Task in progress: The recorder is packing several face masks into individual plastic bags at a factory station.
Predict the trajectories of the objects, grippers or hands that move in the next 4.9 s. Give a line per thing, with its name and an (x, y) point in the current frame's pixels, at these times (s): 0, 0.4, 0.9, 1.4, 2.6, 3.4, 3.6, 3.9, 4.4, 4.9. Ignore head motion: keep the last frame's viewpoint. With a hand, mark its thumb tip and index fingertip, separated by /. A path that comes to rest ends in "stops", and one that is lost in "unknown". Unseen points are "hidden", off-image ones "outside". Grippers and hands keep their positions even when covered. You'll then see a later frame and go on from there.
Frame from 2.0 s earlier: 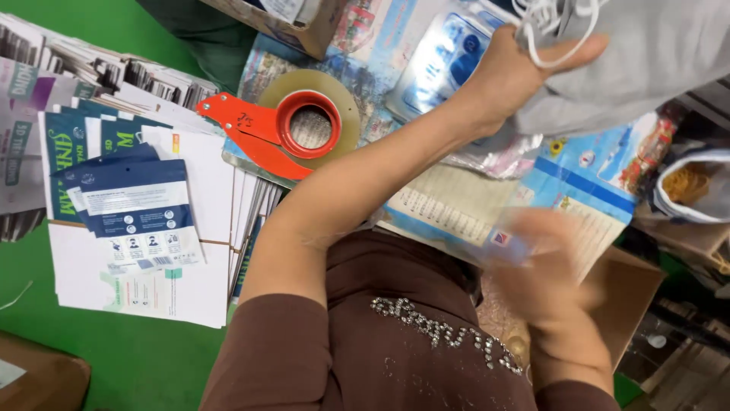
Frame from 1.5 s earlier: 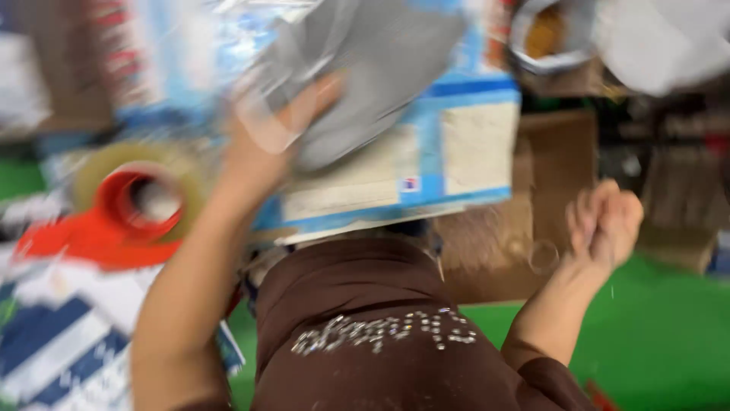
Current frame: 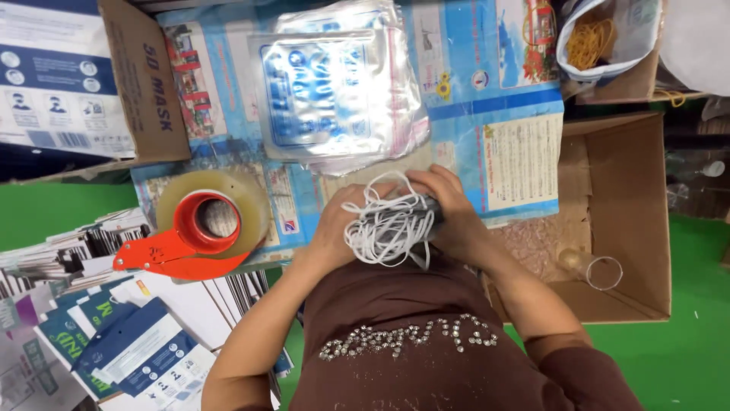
stack of grey face masks: (396, 223) (405, 247) (475, 128) (431, 109) (419, 216) (403, 215) (407, 234) (428, 243) (439, 215) (449, 272)
clear plastic bag: (325, 97) (325, 97) (325, 97) (321, 88) (420, 218) (412, 200) (411, 213) (427, 223) (429, 201) (439, 259)
left hand: (397, 224)/(396, 189) (402, 235)/(414, 203) (373, 140)/(366, 114) (366, 110)/(363, 101) (419, 236)/(406, 195) (412, 201)/(412, 184) (412, 199)/(410, 147) (418, 204)/(409, 133) (410, 186)/(422, 162) (411, 210)/(430, 181)
right hand: (406, 229)/(412, 176) (412, 225)/(409, 193) (435, 153)/(427, 126) (420, 134)/(426, 103) (437, 238)/(419, 208) (429, 203)/(428, 187) (413, 172)/(411, 146) (423, 161)/(418, 134) (568, 223)/(562, 227) (484, 208)/(477, 196)

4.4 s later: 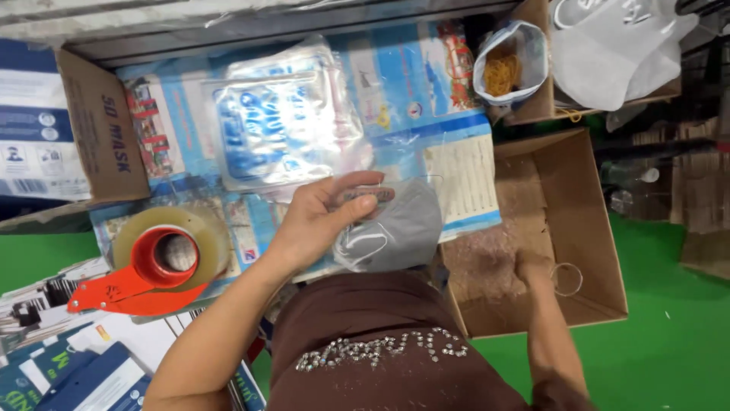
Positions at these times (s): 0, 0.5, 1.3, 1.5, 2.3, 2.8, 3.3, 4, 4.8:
stack of grey face masks: (394, 228) (409, 280) (397, 229) outside outside hidden hidden hidden hidden
clear plastic bag: (391, 219) (408, 272) (397, 229) outside outside hidden hidden hidden hidden
stack of grey face masks: hidden hidden hidden hidden outside (351, 211) (364, 229) (388, 255) (384, 271)
left hand: (369, 207)/(381, 185) (372, 228)/(388, 201) (335, 224)/(342, 216) (85, 85)/(44, 64) (298, 158)/(243, 92) (356, 227)/(327, 170) (358, 256)/(355, 219) (342, 294)/(357, 253) (367, 247)/(376, 233)
right hand: (537, 232)/(533, 236) (446, 222)/(438, 212) (449, 162)/(452, 142) (424, 71)/(434, 38) outside (365, 220)/(358, 166) (381, 240)/(381, 195) (418, 265)/(411, 237) (387, 250)/(370, 209)

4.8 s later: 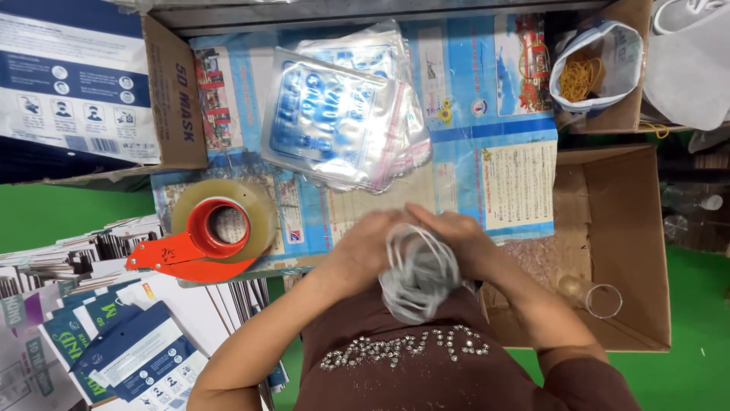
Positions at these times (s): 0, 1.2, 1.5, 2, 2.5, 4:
stack of grey face masks: (417, 272) (455, 213) (431, 226) (422, 237) (419, 254) (455, 279)
clear plastic bag: (334, 123) (399, 222) (428, 229) (427, 229) (421, 241) (473, 272)
left hand: (406, 247)/(419, 234) (414, 227)/(409, 176) (431, 267)/(434, 196) (425, 240)/(417, 210) (416, 238)/(416, 197) (404, 232)/(427, 212)
right hand: (420, 249)/(409, 205) (429, 229)/(436, 193) (422, 244)/(416, 216) (450, 233)/(443, 216) (437, 209)/(437, 202) (482, 244)/(475, 224)

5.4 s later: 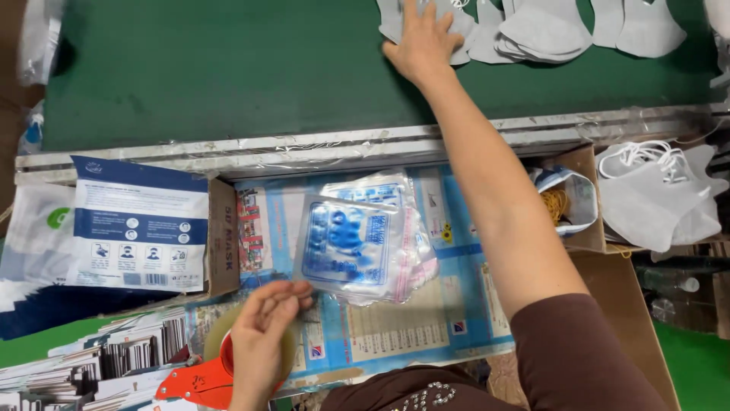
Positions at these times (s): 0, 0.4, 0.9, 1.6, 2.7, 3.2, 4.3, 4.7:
stack of grey face masks: (424, 27) (382, 181) (411, 347) (415, 361) (435, 396) (436, 263) (442, 314) (430, 342)
clear plastic bag: (351, 242) (351, 242) (351, 242) (351, 242) (351, 242) (349, 260) (375, 348) (416, 350)
left hand: (290, 303)/(288, 284) (351, 310)/(316, 256) (414, 378)/(392, 317) (396, 377)/(394, 351) (418, 383)/(416, 364) (383, 273)/(377, 265) (394, 338)/(384, 296) (422, 382)/(413, 336)
right hand: (386, 46)/outside (427, 208)/(417, 183) (418, 368)/(422, 313) (407, 369)/(409, 337) (427, 372)/(417, 318) (418, 284)/(425, 261) (420, 339)/(420, 326) (412, 366)/(400, 337)

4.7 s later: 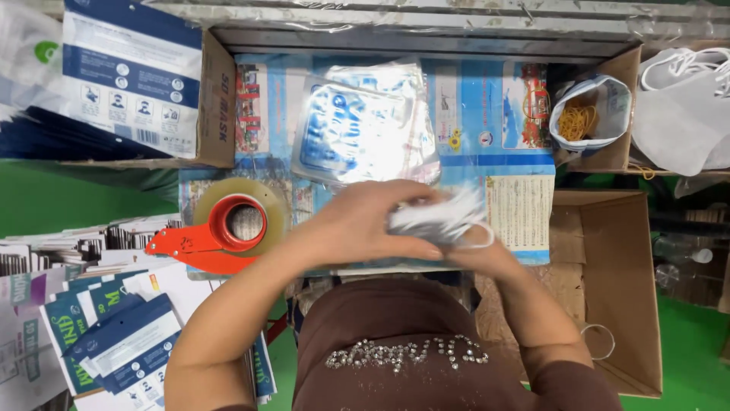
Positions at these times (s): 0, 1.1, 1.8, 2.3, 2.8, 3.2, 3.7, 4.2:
stack of grey face masks: (439, 219) (425, 247) (432, 246) (444, 268) (430, 300) (438, 275) (307, 117) (211, 100)
clear plastic bag: (422, 226) (422, 234) (423, 237) (424, 257) (421, 305) (434, 278) (331, 113) (250, 94)
thin pink adhesive backing strip: hidden (434, 157) (692, 283) hidden hidden hidden hidden hidden
left hand: (428, 254)/(424, 209) (420, 214)/(422, 164) (410, 225)/(422, 192) (419, 234)/(435, 215) (369, 256)/(383, 263) (390, 265)/(380, 257) (254, 152)/(236, 146) (140, 105)/(118, 99)
right hand: (413, 243)/(405, 215) (435, 186)/(441, 164) outside/(715, 293) (506, 269)/(506, 237) (485, 260)/(482, 270) (491, 241)/(497, 231) (501, 204)/(498, 193) (494, 202)/(490, 189)

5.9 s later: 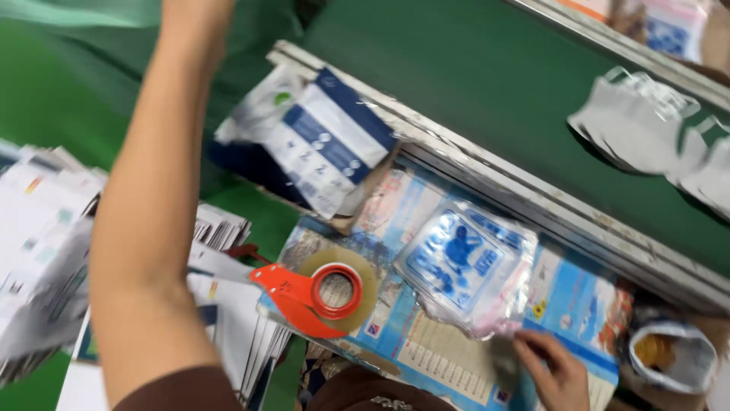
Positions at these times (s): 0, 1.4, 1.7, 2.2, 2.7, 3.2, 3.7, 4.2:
stack of grey face masks: (630, 123) (461, 400) outside outside outside (539, 380) (525, 343) (518, 406)
clear plastic bag: (456, 260) (456, 260) (456, 260) (456, 260) (456, 260) (456, 260) (473, 278) (490, 393)
right hand: (522, 348)/(522, 335) outside/(492, 380) outside outside/(479, 386) outside/(481, 385) (490, 379)/(508, 346) (506, 355)/(523, 336) (488, 407)/(509, 386)

